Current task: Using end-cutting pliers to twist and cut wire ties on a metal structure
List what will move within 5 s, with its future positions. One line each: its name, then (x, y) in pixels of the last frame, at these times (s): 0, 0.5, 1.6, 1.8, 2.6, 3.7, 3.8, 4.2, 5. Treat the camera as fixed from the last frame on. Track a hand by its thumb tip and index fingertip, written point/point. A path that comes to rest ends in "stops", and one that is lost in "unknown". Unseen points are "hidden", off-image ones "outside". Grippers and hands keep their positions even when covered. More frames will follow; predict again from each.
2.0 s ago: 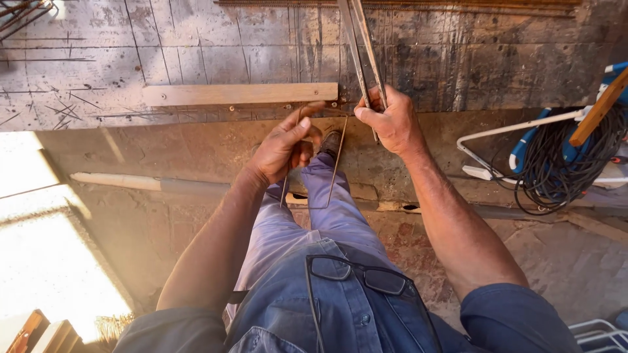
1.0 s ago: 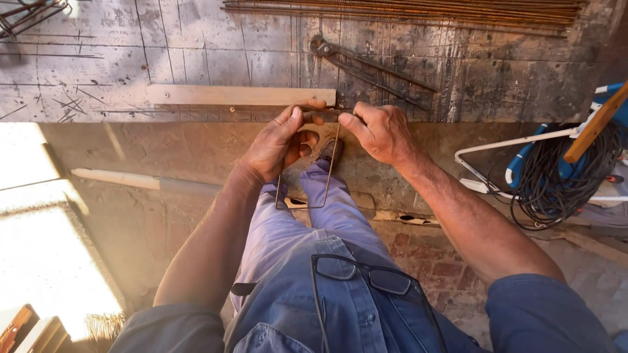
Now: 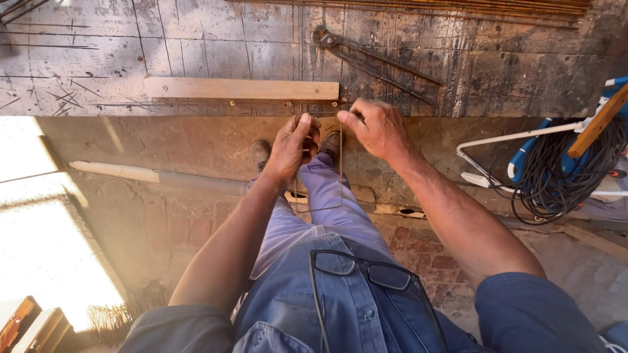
long-handled end-cutting pliers: (369, 60) (369, 60) (369, 60) (369, 60) (369, 60) (388, 99) (370, 116) (392, 124) (387, 129)
left hand: (308, 113)/(318, 125) (288, 115)/(296, 123) stops
right hand: (341, 111)/(354, 124) (341, 109)/(348, 105) (340, 99)/(347, 99) (341, 100)/(348, 99) (343, 104)/(348, 102) (393, 140)/(394, 159) (380, 155)/(378, 172) (400, 162)/(393, 179) (423, 139)/(404, 147)

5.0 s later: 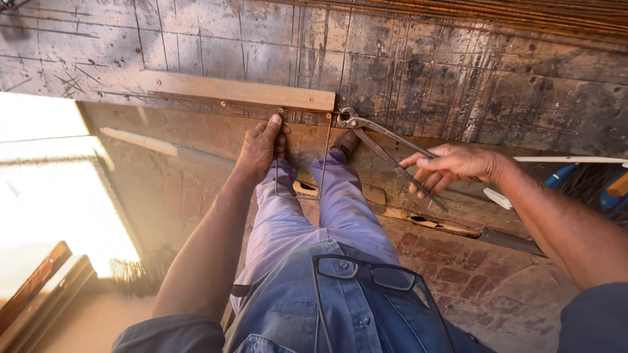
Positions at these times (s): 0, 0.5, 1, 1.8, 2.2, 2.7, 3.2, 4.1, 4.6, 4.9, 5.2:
long-handled end-cutting pliers: (385, 145) (379, 154) (376, 154) (367, 159) (331, 177) (317, 171) (296, 163) (364, 192) (314, 153) (342, 134) (380, 84)
rectangular bent steel wire stirrup: (301, 155) (301, 156) (299, 154) (302, 154) (302, 156) (299, 158) (300, 157) (301, 160) (294, 164) (244, 150) (182, 107)
left hand: (279, 115)/(288, 132) (278, 117)/(290, 133) (277, 116)/(290, 131) (279, 116)/(292, 131) (279, 115)/(293, 131) (279, 115)/(292, 132) (277, 116)/(292, 131) (281, 195)/(283, 195) (267, 202)/(267, 200) (236, 197)/(239, 186) (190, 171)/(198, 167)
right hand: (418, 164)/(401, 167) (394, 188)/(398, 200) (398, 178)/(385, 180) (377, 206)/(378, 206) (305, 216)/(309, 217) (282, 211)/(284, 210) (252, 186)/(256, 186) (376, 215)/(381, 219) (337, 192)/(348, 195) (345, 188)/(354, 198) (394, 137)/(407, 116)

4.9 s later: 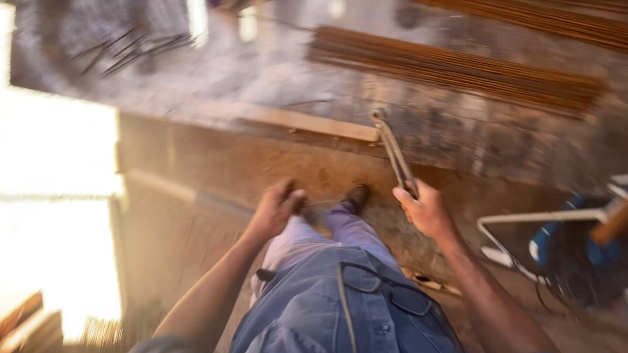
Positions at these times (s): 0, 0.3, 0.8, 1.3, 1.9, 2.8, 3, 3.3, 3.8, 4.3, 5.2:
long-handled end-cutting pliers: (394, 155) (418, 128) (431, 116) (431, 116) (431, 116) (431, 116) (431, 116) (425, 116) (423, 143) (431, 209) (400, 222)
rectangular bent steel wire stirrup: (322, 157) (294, 114) (293, 90) (287, 91) (167, 36) hidden hidden hidden hidden hidden hidden
thin rusty steel rod: hidden hidden hidden hidden hidden hidden hidden hidden (455, 80) (324, 119) (250, 117)
left hand: (309, 193)/(309, 188) (286, 162)/(288, 162) (285, 148)/(285, 145) (279, 156)/(280, 153) (173, 85)/(175, 82) (358, 80)/(361, 75) (353, 79)/(358, 77) (350, 72)/(350, 75) (367, 80)/(370, 69) (250, 95)/(210, 106) (195, 103)/(174, 109)
right hand: (402, 189)/(408, 200) (433, 162)/(444, 146) (328, 92)/(325, 120) (329, 100)/(328, 126) (365, 182)/(366, 181) (439, 162)/(452, 140) (453, 147)/(456, 123) (458, 144)/(456, 129) (424, 176)/(430, 186) (418, 236)/(417, 248) (385, 246)/(381, 255)

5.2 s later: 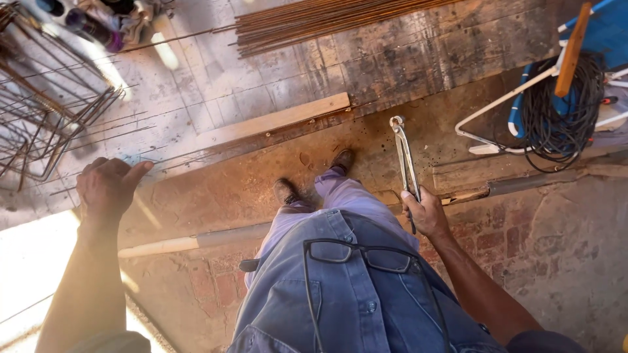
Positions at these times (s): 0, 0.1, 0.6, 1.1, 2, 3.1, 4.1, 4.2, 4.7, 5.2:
long-handled end-cutting pliers: (405, 165) (404, 165) (414, 158) (414, 132) (403, 112) (349, 164) (357, 162) (369, 160) (391, 98) (389, 104)
thin rusty steel rod: (211, 147) (212, 150) (217, 148) (232, 146) (241, 139) (236, 144) (233, 146) (234, 149) (320, 40) (318, 130)
left hand: (149, 164)/(132, 182) (147, 164)/(126, 177) (201, 148)/(184, 136) (291, 132)/(277, 109) (292, 120)/(278, 106) (293, 123)/(281, 107) (293, 127)/(282, 112) (297, 123)/(289, 116) (327, 60)/(338, 72) (252, 159)/(262, 151)
right hand: (404, 193)/(404, 202) (404, 195)/(404, 202) (411, 188)/(413, 194) (428, 147)/(416, 143) (423, 111)/(412, 130) (336, 192)/(334, 193) (352, 179)/(346, 189) (365, 176)/(357, 187) (383, 136)/(378, 131) (400, 139)/(402, 140)

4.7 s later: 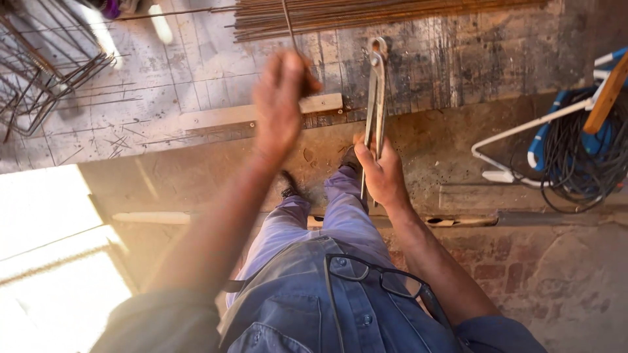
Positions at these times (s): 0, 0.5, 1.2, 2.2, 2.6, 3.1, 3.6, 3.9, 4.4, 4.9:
long-handled end-cutting pliers: (376, 108) (380, 114) (366, 72) (396, 130) (395, 128) (374, 145) (345, 164) (330, 164) (322, 162) (326, 160)
thin rusty steel rod: (290, 34) (303, 129) (322, 114) (323, 119) (322, 121) (319, 120) (319, 118) stops
left hand: (292, 57)/(309, 72) (228, 149)/(242, 142) (248, 130)/(258, 142) (250, 126)/(259, 145) (250, 127)/(258, 146) (252, 126)/(259, 145) stops
right hand: (359, 147)/(357, 141) (385, 152)/(388, 154) (381, 105)/(388, 101) (417, 133)/(400, 142) (412, 130)/(419, 152) (392, 182)/(395, 182) (322, 196)/(326, 198) (302, 189)/(306, 191) (292, 182)/(295, 183) (308, 179)/(297, 178)

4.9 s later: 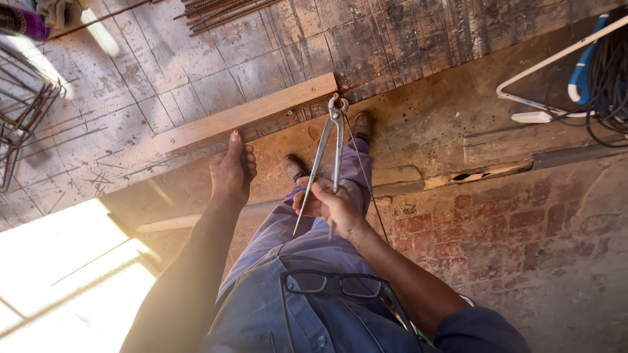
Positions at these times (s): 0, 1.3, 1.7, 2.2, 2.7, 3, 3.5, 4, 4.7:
long-handled end-cutting pliers: (327, 157) (354, 77) (311, 82) (313, 92) (317, 84) (333, 67) (343, 41) (381, 43) (402, 105)
thin rusty steel rod: (312, 102) (248, 129) (224, 151) (222, 147) (229, 149) (275, 128) (293, 110) (299, 107) (301, 111)
left hand: (234, 132)/(251, 149) (234, 214)/(276, 146) (251, 186)/(280, 138) (250, 164)/(269, 151) (238, 163)/(274, 137) (268, 153)/(283, 151) (291, 139)/(299, 145) (292, 134)/(301, 136) (283, 120)/(303, 131)
right hand: (311, 184)/(299, 182) (370, 142)/(375, 142) (345, 149)/(350, 148) (335, 155)/(341, 154) (346, 144)/(348, 143) (359, 112)/(365, 106) (358, 85)/(363, 77) (398, 86)/(407, 92) (433, 107)/(412, 118)

